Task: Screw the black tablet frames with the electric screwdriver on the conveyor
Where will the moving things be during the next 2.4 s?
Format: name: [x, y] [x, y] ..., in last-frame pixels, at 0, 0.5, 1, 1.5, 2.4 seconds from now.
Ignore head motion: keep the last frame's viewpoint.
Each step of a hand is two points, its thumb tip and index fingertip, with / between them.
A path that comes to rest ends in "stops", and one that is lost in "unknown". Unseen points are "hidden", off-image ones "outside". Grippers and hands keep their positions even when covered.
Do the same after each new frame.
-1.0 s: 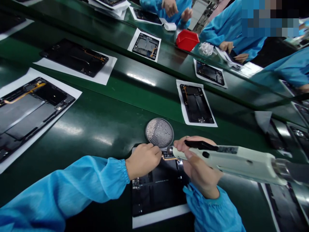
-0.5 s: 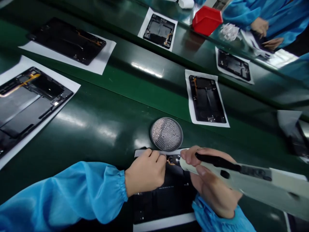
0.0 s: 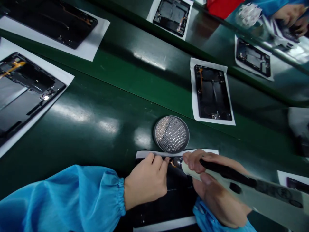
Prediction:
white electric screwdriver: [246, 189] [242, 193] [237, 178] [234, 177] [254, 205]
left hand: [168, 172]/[170, 158] [168, 172]/[170, 161] [170, 176]/[170, 167] [171, 174]/[171, 165] [170, 176]/[170, 165]
right hand: [198, 171]/[208, 160] [200, 174]/[207, 166] [192, 160]/[202, 150] [190, 159]/[200, 151] [208, 182]/[217, 171]

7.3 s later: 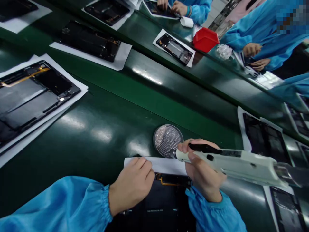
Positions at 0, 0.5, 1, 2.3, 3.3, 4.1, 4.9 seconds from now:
white electric screwdriver: [232, 163] [228, 162] [266, 175] hidden [225, 211] [234, 163] [231, 161]
left hand: [151, 174]/[150, 175] [149, 174]/[150, 175] [141, 166]/[146, 168] [159, 182]/[153, 178] [159, 185]/[152, 182] [160, 188]/[160, 178] [158, 183]/[152, 183]
right hand: [190, 153]/[195, 144] [189, 152]/[195, 144] [213, 156]/[224, 142] unknown

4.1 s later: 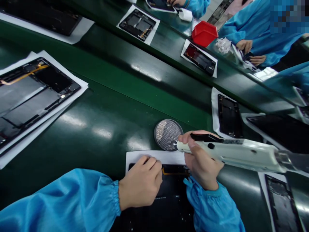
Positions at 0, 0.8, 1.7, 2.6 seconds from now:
white electric screwdriver: [232, 152] [229, 150] [229, 150] [223, 190]
left hand: [162, 179]/[161, 170] [160, 175]/[154, 175] stops
right hand: [189, 140]/[195, 134] [187, 139]/[193, 134] [187, 138]/[193, 134] [178, 170]/[181, 162]

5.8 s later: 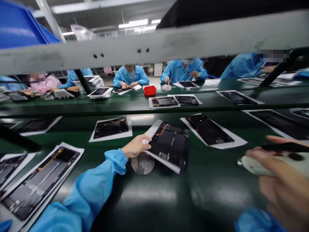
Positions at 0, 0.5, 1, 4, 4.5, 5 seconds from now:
white electric screwdriver: hidden [183, 154] [161, 153] hidden [163, 181] [164, 170]
black tablet frame on white sheet: [169, 144] [148, 224] [137, 216] [143, 224] stops
left hand: [153, 147]/[152, 141] [134, 198]/[140, 192] [143, 195]/[143, 196] [149, 200]/[148, 200] [149, 201]/[148, 202] [150, 204]/[153, 198]

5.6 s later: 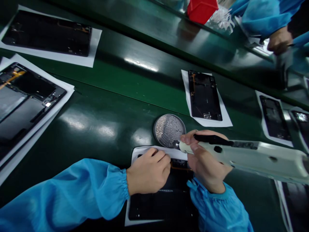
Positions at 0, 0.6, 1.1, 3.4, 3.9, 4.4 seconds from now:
white electric screwdriver: [244, 157] [246, 160] [248, 173] hidden hidden outside
black tablet frame on white sheet: [162, 191] [162, 191] [162, 191] [153, 78] outside outside
black tablet frame on white sheet: [205, 96] [205, 96] [205, 96] [205, 96] [205, 96] [191, 74]
left hand: [169, 170]/[169, 164] [167, 167]/[165, 162] [169, 164]/[164, 163] [123, 56]/[119, 51] [136, 90]/[132, 86] [137, 90]/[132, 87]
right hand: [190, 142]/[198, 135] [197, 147]/[208, 138] [190, 157]/[194, 146] unknown

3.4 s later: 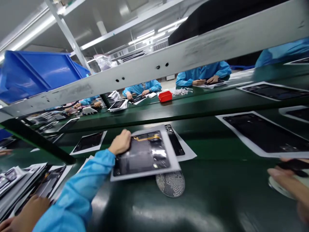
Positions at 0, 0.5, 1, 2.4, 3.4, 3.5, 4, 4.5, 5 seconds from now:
white electric screwdriver: hidden hidden [270, 169] hidden hidden [274, 187] [195, 170] [192, 173] [183, 174]
black tablet frame on white sheet: [141, 153] [120, 143] stops
black tablet frame on white sheet: [175, 140] [175, 140] [159, 143] hidden outside outside outside outside outside
left hand: [133, 140]/[131, 138] [148, 152]/[145, 150] [148, 152]/[145, 150] unknown

